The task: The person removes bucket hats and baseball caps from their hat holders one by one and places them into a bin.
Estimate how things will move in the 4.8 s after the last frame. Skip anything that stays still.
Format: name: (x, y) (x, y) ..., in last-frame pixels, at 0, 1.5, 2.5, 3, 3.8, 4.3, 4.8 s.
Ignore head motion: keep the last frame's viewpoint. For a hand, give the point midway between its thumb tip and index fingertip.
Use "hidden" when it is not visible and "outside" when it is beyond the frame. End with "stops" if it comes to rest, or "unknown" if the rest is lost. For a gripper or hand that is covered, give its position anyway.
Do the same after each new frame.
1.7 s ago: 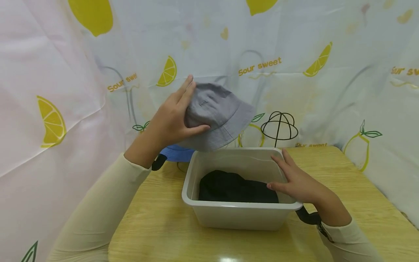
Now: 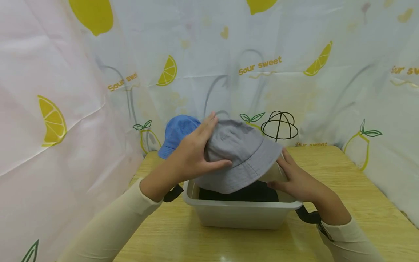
gray bucket hat: (239, 155) (238, 167) (244, 176) (246, 178) (246, 181) (247, 183) (248, 186)
left hand: (221, 140) (227, 152) (237, 162) (238, 168) (237, 179) (238, 183) (239, 188)

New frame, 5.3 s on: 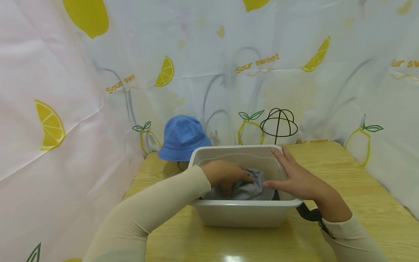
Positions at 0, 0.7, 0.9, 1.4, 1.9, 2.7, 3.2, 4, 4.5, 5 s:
gray bucket hat: (247, 187) (247, 186) (248, 186) (247, 185) (235, 180) stops
left hand: (238, 192) (238, 191) (238, 191) (239, 189) (241, 173) (223, 144) (207, 128) (188, 120) stops

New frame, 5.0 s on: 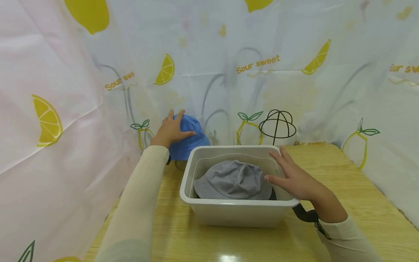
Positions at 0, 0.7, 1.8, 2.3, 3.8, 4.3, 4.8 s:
blue bucket hat: (188, 139) (188, 139) (189, 137) (189, 132) (187, 122) (192, 122) (193, 119)
left hand: (185, 121) (181, 122) (182, 120) (180, 115) (181, 101) (180, 101) (178, 95)

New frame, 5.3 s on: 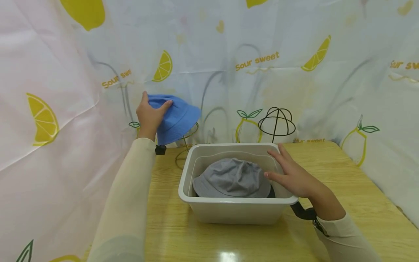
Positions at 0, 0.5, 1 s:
blue bucket hat: (174, 118) (163, 116) hidden
left hand: (152, 94) (138, 94) unknown

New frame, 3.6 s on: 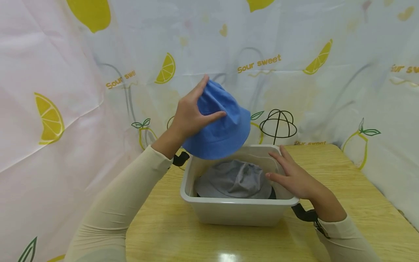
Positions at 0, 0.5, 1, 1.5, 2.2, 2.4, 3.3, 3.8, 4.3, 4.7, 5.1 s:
blue bucket hat: (217, 122) (224, 130) (230, 139) (234, 153) (237, 151) (238, 150) (239, 161) (240, 170) (241, 176) (242, 179) (244, 181)
left hand: (213, 94) (221, 102) (229, 113) (235, 126) (238, 124) (237, 122) (243, 137) (246, 151) (245, 166) (240, 173) (242, 179)
right hand: (265, 163) (265, 163) (268, 158) (271, 152) stops

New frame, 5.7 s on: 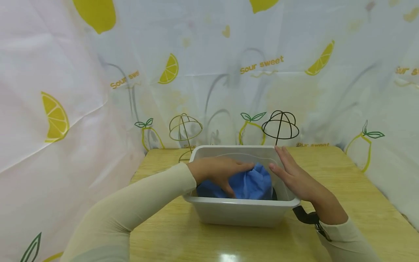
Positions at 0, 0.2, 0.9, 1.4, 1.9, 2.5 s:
left hand: (243, 182) (243, 183) (233, 186) (234, 188) (239, 189) unknown

